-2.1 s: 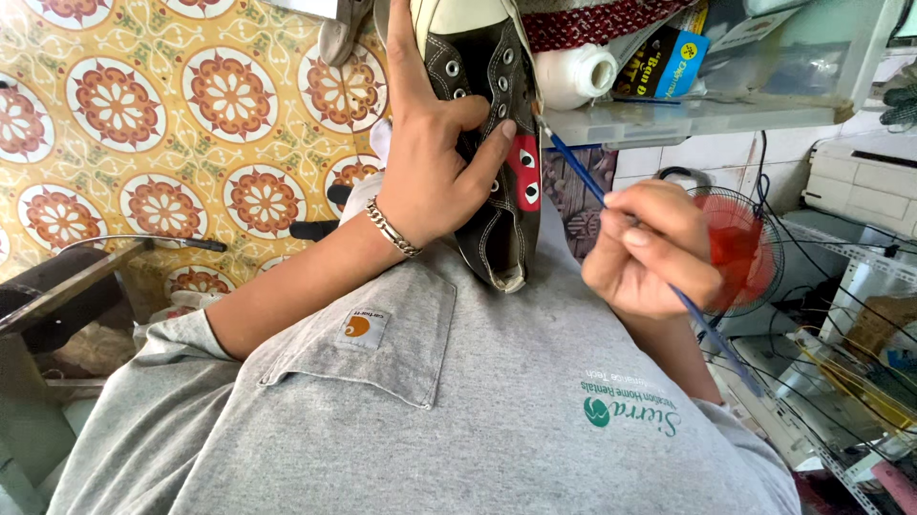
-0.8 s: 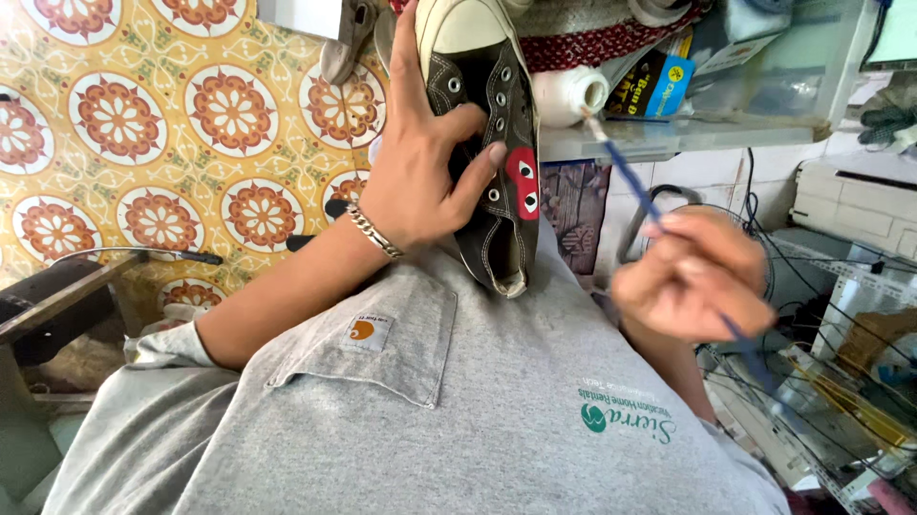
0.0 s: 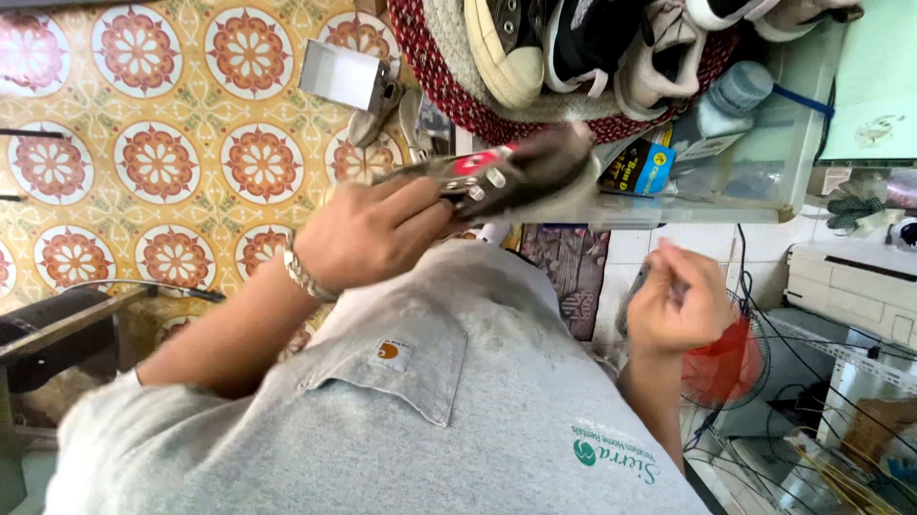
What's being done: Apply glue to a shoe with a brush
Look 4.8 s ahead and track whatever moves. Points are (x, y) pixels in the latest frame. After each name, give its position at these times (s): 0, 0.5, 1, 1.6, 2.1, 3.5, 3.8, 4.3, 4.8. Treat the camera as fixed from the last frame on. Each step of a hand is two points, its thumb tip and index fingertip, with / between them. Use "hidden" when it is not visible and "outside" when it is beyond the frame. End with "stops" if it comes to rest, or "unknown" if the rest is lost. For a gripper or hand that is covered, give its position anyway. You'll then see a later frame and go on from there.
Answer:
black canvas sneaker with red heart logo: (480, 175) (475, 158) (485, 167) (479, 208) (481, 205) (487, 203) stops
thin blue paintbrush: (673, 290) (583, 244) (545, 253) (563, 260) (643, 239) (605, 167) (602, 170) (599, 174) (668, 185)
left hand: (453, 222)/(434, 227) (497, 204)/(480, 205) (515, 211)/(511, 216) (489, 233)/(522, 202) (496, 213)/(516, 222) (487, 227)/(493, 223) (467, 280)/(478, 216) (474, 275)/(479, 216) (476, 274)/(484, 211)
right hand: (665, 247)/(665, 239) (538, 215)/(551, 217) (508, 246)/(512, 223) (529, 252)/(521, 251) (609, 235)/(604, 217) (601, 159)/(598, 160) (590, 166)/(591, 155) (583, 174)/(585, 162) (692, 180)/(687, 182)

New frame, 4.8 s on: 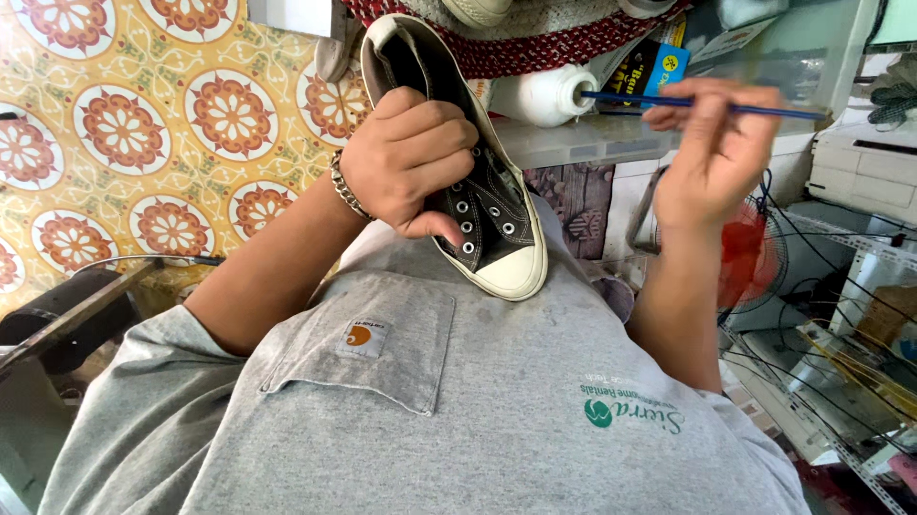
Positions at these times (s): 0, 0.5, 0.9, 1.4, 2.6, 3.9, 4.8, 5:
thin blue paintbrush: (685, 103) (748, 104) (747, 116) (746, 138) (615, 235) (609, 227) (625, 207) (614, 188)
left hand: (458, 246)/(462, 164) (471, 248)/(453, 173) (479, 245)/(455, 172) (479, 243)/(460, 170) (483, 245)/(452, 177) (485, 240)/(452, 176) stops
right hand: (716, 94)/(709, 96) (760, 92)/(779, 96) (744, 97)/(765, 104) (721, 116)/(742, 121) (586, 212)/(607, 227) (617, 242)/(647, 257) (639, 205)/(661, 226) (628, 192)/(647, 214)

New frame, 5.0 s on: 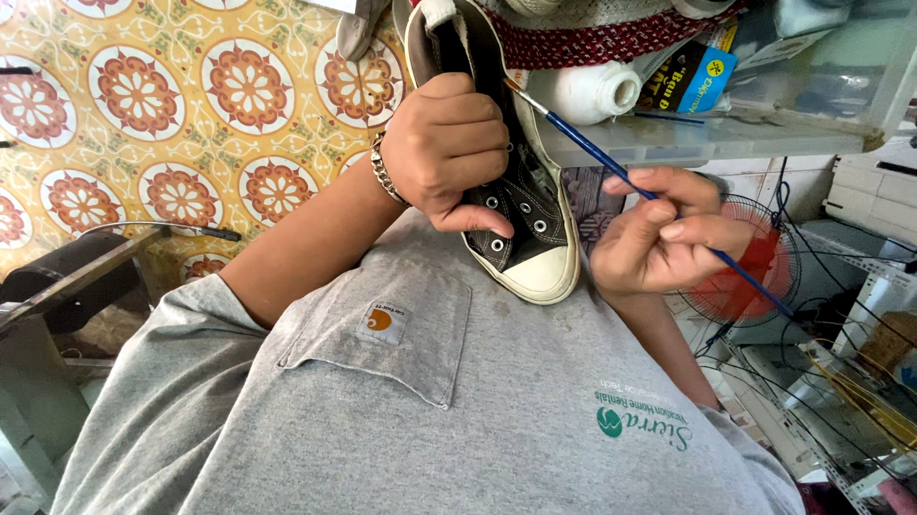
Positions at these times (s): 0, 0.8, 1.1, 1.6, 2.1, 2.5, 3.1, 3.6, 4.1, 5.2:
thin blue paintbrush: (652, 197) (650, 199) (657, 205) (668, 228) (681, 228) (811, 185) (656, 92) (701, 103) (804, 145) (669, 230)
right hand: (667, 203)/(684, 227) (663, 205)/(680, 226) (674, 212)/(689, 231) (682, 223)/(701, 251) (680, 212)/(704, 240) (836, 186)/(842, 204) (657, 84)/(641, 80) (708, 91)/(686, 81) (842, 138)/(850, 138) (679, 233)/(707, 255)

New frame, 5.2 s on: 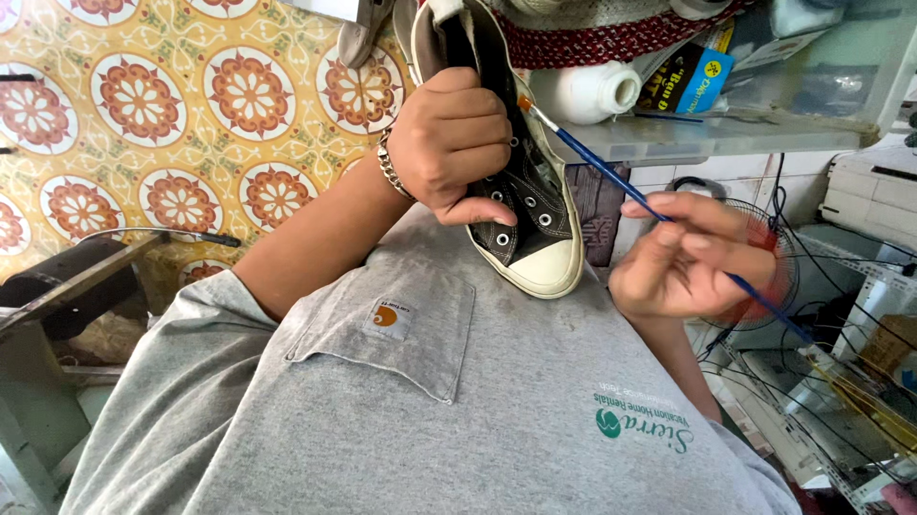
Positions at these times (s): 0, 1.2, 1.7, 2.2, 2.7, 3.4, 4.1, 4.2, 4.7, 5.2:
thin blue paintbrush: (666, 222) (670, 236) (679, 233) (707, 264) (688, 232) (669, 199) (629, 201) (630, 202) (607, 206) (617, 203)
right hand: (676, 224)/(703, 245) (679, 215)/(702, 238) (688, 209)/(710, 238) (693, 237)/(721, 263) (688, 180)/(666, 168) (565, 184)/(559, 190) (585, 193)/(568, 175) (591, 196)/(570, 175) (592, 202)/(572, 177) (569, 170)/(575, 174)

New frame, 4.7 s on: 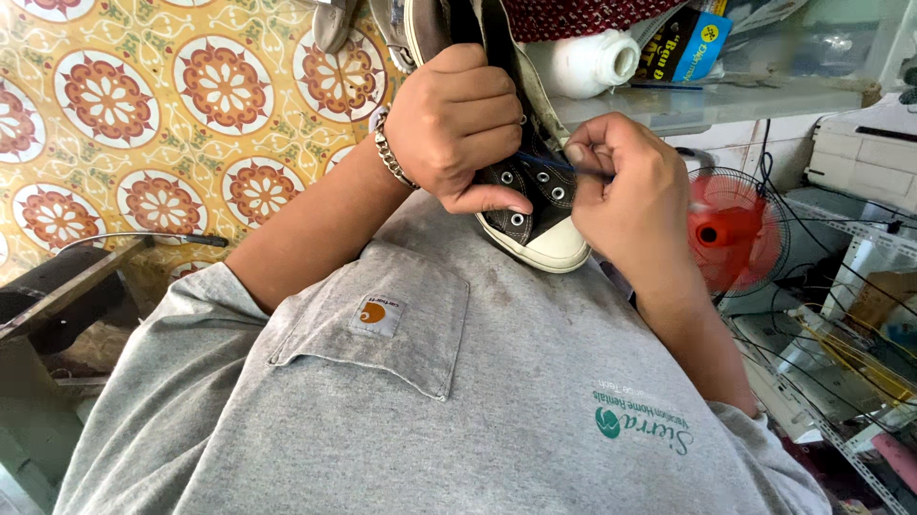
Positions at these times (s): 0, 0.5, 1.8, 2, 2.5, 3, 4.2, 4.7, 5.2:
thin blue paintbrush: (616, 180) (628, 177) (623, 162) (631, 175) (618, 161) (617, 165) (616, 174) (632, 161) (674, 148)
right hand: (600, 178)/(579, 153) (577, 145)/(583, 149) (573, 138)/(583, 144) (561, 153)/(564, 133) (579, 151)/(571, 147) (576, 138)/(582, 137) (591, 159)/(589, 149) (572, 155)/(561, 141) (602, 157)/(591, 158)

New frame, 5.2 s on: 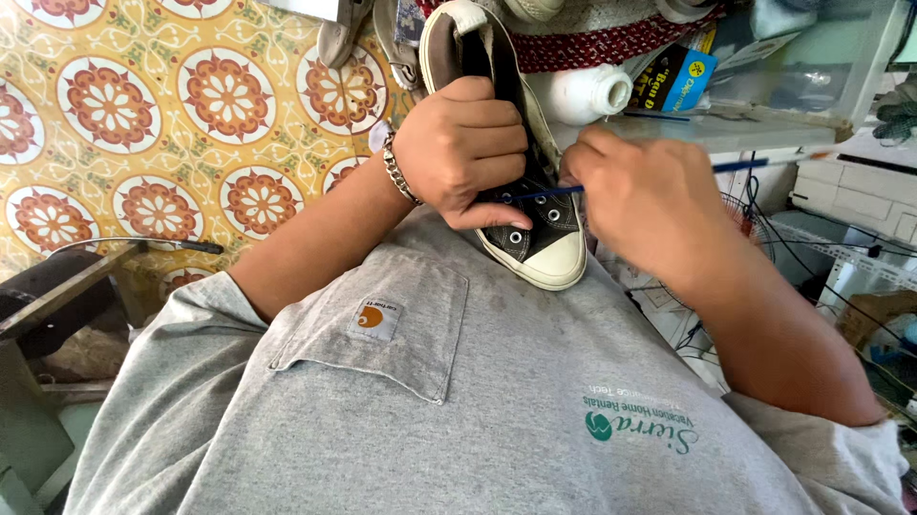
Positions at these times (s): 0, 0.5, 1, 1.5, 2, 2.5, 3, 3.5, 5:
thin blue paintbrush: (666, 175) (634, 192) (627, 201) (631, 191) (637, 179) (663, 188) (664, 209) (622, 214) (613, 216)
right hand: (600, 181)/(589, 181) (608, 200)/(585, 190) (612, 210)/(576, 197) (592, 191)/(580, 193) (570, 201)/(566, 175) (592, 189)/(576, 186) (601, 205)/(588, 202) (615, 219)/(577, 199) (591, 219)/(569, 200)

